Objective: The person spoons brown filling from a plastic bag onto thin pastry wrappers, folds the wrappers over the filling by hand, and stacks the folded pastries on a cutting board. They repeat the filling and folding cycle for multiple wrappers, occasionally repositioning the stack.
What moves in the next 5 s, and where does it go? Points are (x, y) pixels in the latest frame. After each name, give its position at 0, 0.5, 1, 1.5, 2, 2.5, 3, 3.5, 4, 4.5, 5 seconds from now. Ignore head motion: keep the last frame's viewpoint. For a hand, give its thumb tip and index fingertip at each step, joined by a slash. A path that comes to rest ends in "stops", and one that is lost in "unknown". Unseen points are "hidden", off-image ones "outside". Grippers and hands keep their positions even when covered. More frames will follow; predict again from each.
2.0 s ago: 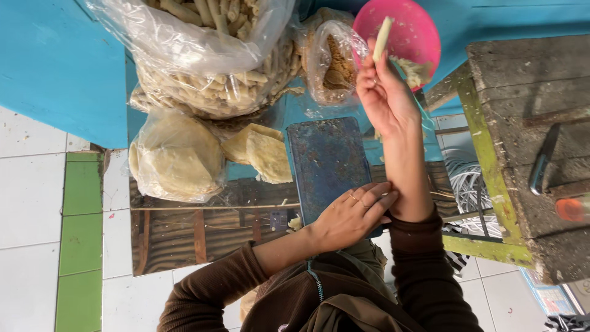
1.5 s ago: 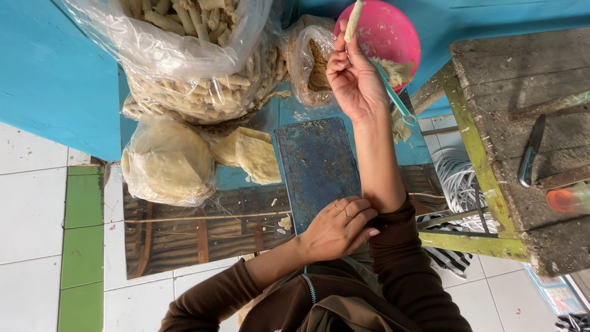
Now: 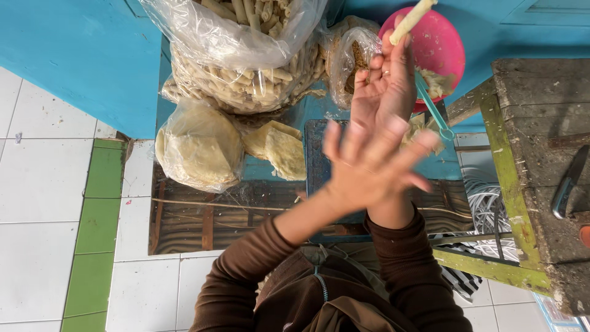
thin bunch of pastry wrappers: (287, 153) (287, 153) (288, 152) (310, 127) (312, 130) (316, 136) (317, 138) (314, 142) (310, 140) (308, 121) (306, 127)
left hand: (424, 179)/(422, 125) (292, 138)/(274, 120) (293, 141)/(281, 126) (300, 110)/(314, 107) (307, 135)/(308, 115) (316, 146)/(311, 121) (314, 149)/(296, 112) (304, 140)/(289, 108) (306, 122)/(311, 119) (289, 127)/(279, 114) (317, 142)/(313, 132)
right hand: (411, 28)/(399, 17) (264, 18)/outside (304, 132)/(302, 116) (315, 117)/(321, 110) (319, 133)/(315, 125) (317, 133)/(321, 129) (315, 136)/(320, 133) (321, 118)/(317, 125) (315, 132)/(317, 127) (318, 132)/(317, 124) (329, 140)/(324, 132)

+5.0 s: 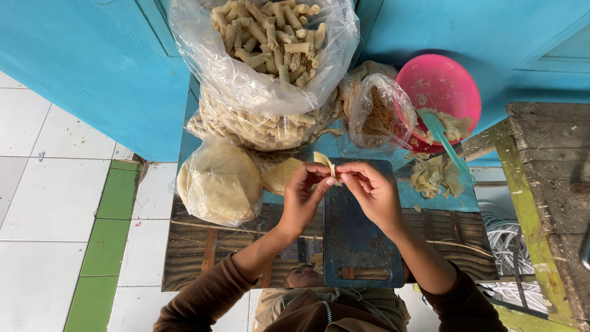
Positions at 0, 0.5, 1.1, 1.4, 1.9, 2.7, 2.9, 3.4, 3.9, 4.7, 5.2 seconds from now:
thin bunch of pastry wrappers: (325, 166) (327, 167) (333, 174) (332, 180) (317, 169) (304, 162) (301, 161) (310, 165) (333, 180) (329, 183) (338, 189)
single thin pastry wrapper: hidden hidden hidden hidden (344, 168) (408, 183) (352, 177) (356, 179) (357, 169) stops
left hand: (334, 178)/(329, 168) (331, 179)/(320, 161) (329, 180)/(318, 165) (344, 186)/(347, 161) (292, 158)/(313, 157) (275, 155)/(290, 148) (272, 151)/(287, 144) (289, 156)/(305, 153) (316, 177)/(332, 161) (317, 178)/(334, 181) (332, 188)/(339, 180)
right hand: (345, 177)/(341, 168) (336, 184)/(343, 163) (345, 170)/(340, 164) (338, 173)/(336, 170) (360, 152)/(358, 150) (417, 172)/(416, 161) (379, 170)/(379, 165) (375, 169)/(376, 165) (334, 200)/(340, 185) (352, 183)/(350, 184) (343, 186)/(352, 171)

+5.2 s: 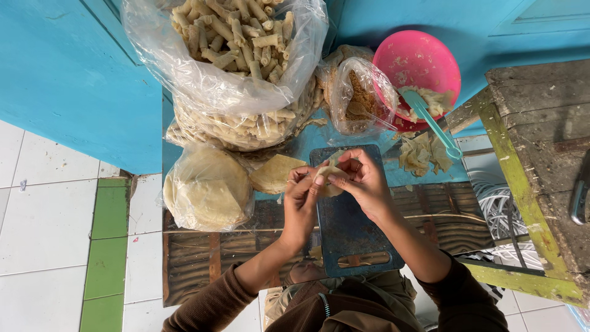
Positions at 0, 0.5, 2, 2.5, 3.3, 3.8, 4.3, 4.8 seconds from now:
thin bunch of pastry wrappers: (329, 179) (327, 175) (302, 162) (293, 167) (333, 176) (334, 183) (333, 173) (322, 179)
single thin pastry wrapper: hidden hidden (380, 161) (335, 175) (347, 163) stops
left hand: (322, 180)/(329, 170) (315, 177)/(322, 174) (279, 168)/(288, 161) (285, 164)/(292, 171) (329, 187)/(331, 179) (330, 193)/(329, 186) (311, 177)/(311, 172) (304, 169)/(322, 170)
right hand: (334, 176)/(341, 159) (334, 181)/(340, 156) (397, 153)/(396, 147) (352, 165)/(353, 161) (338, 188)/(343, 174) (338, 190)/(336, 183) (354, 172)/(348, 171) (357, 168)/(355, 166)

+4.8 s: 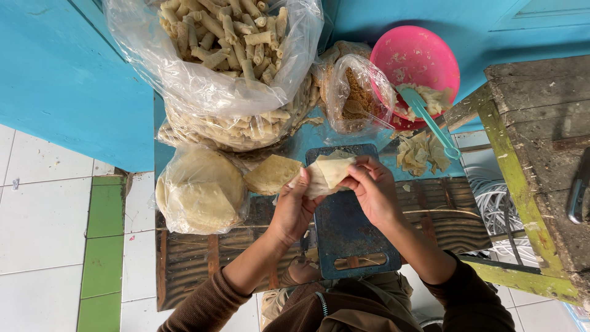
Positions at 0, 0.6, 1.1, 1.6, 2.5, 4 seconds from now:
thin bunch of pastry wrappers: (318, 178) (319, 170) (290, 167) (305, 176) (347, 185) (341, 189)
single thin pastry wrapper: (336, 171) (374, 157) (347, 171) (343, 179) (332, 177) (332, 177)
left hand: (301, 169)/(319, 168) (293, 163)/(308, 164) (272, 165)/(286, 154) (293, 164)/(311, 159) (333, 197)/(310, 154) (278, 174)/(264, 165)
right hand: (354, 167)/(352, 165) (411, 146)/(409, 142) (371, 167)/(381, 151) (363, 171)/(369, 170) (362, 178)/(344, 175) (351, 178)/(356, 174)

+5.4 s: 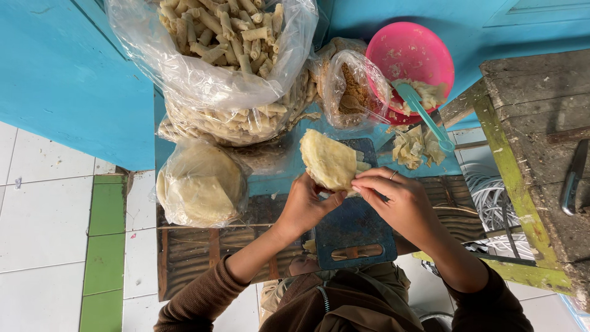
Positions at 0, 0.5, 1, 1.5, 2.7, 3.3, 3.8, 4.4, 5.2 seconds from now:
thick stack of pastry wrappers: (328, 160) (330, 165) (333, 163) (343, 166) (327, 183) (285, 153) (299, 163) (306, 169) (328, 185)
single thin pastry wrapper: hidden hidden (346, 167) (393, 143) hidden (370, 177) (338, 194) (337, 190) hidden
left hand: (344, 194)/(337, 177) (341, 198)/(337, 181) (334, 192)/(330, 177) (328, 184)/(331, 181) (326, 184)/(328, 163) (292, 161)/(286, 145) (304, 171)/(302, 164) (310, 176)/(307, 166) (320, 195)/(328, 186)
right hand: (358, 191)/(356, 182) (355, 182)/(351, 178) (359, 147)/(357, 151) (407, 113)/(422, 109) (346, 183)/(325, 173) (384, 178)/(378, 171) (347, 184)/(352, 171) (349, 182)/(356, 166) (332, 198)/(337, 188)

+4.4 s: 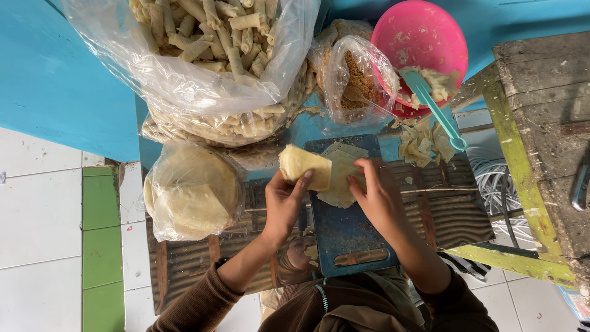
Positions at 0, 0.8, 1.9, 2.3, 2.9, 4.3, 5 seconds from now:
thick stack of pastry wrappers: (305, 167) (333, 186) (332, 182) (325, 191) (301, 175) (332, 195) (331, 195)
single thin pastry wrapper: (338, 187) hidden hidden (350, 183) stops
single thin pastry wrapper: hidden hidden hidden (354, 208) (346, 196) hidden hidden
left hand: (310, 173)/(306, 162) (321, 196)/(329, 186) (307, 176)/(313, 170) (309, 180)/(313, 173) (283, 169)/(283, 158) (341, 213)/(327, 190) (333, 205)/(327, 187)
right hand: (350, 177)/(358, 161) (334, 199)/(340, 189) (355, 191)/(367, 167) (359, 200)/(366, 185) (354, 185)/(365, 169) (339, 198)/(337, 189) (341, 195)/(342, 187)

